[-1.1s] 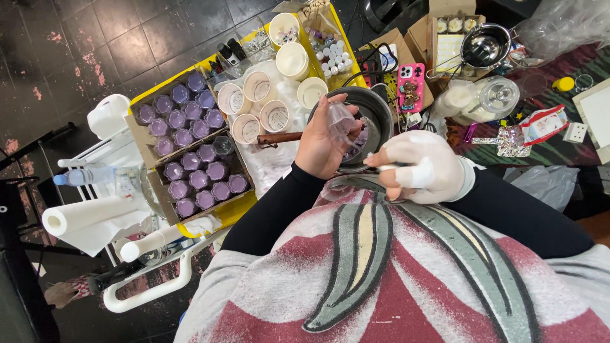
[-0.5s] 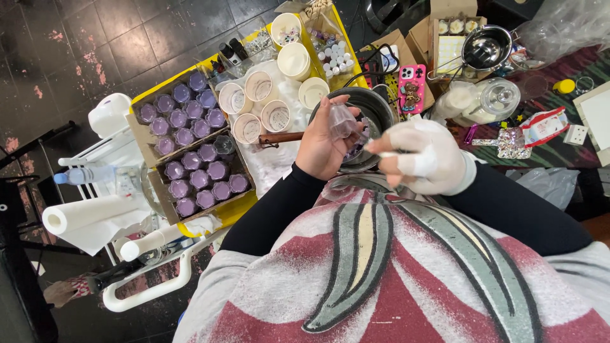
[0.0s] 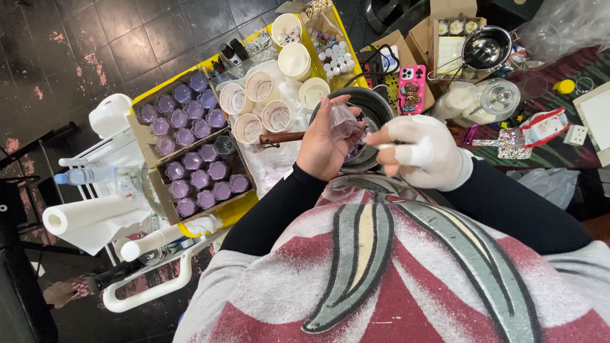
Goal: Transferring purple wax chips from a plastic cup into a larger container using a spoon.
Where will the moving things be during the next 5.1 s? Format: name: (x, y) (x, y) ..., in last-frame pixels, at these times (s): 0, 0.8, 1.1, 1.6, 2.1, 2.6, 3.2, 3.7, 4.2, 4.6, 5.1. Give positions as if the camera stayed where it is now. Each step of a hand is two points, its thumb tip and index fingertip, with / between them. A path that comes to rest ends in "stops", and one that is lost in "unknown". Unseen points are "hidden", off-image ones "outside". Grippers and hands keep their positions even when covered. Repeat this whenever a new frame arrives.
small white spoon: (379, 147) (383, 158) (379, 167) (380, 166) (376, 151) (373, 143) (370, 151) (371, 149) (370, 150) (376, 151) (391, 152)
right hand: (382, 169)/(384, 157) (390, 184)/(392, 168) (386, 195)/(385, 177) (386, 198)/(387, 178) (376, 180)/(378, 161) (375, 165)/(378, 153) (380, 161)/(380, 160) (383, 166)/(383, 158) (384, 166)/(385, 162) (380, 169)/(383, 161) (397, 168)/(401, 163)

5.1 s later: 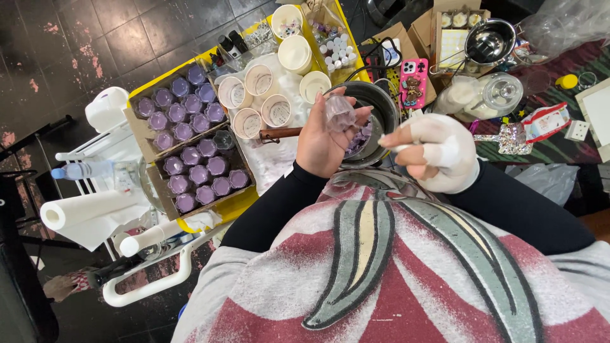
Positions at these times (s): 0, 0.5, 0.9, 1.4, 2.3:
small white spoon: (393, 148) (387, 147) (392, 148) (386, 142) (350, 139)
right hand: (399, 164)/(402, 159) (393, 167)/(392, 158) (399, 157)/(400, 159) (390, 166)/(392, 153) (374, 193)/(364, 185)

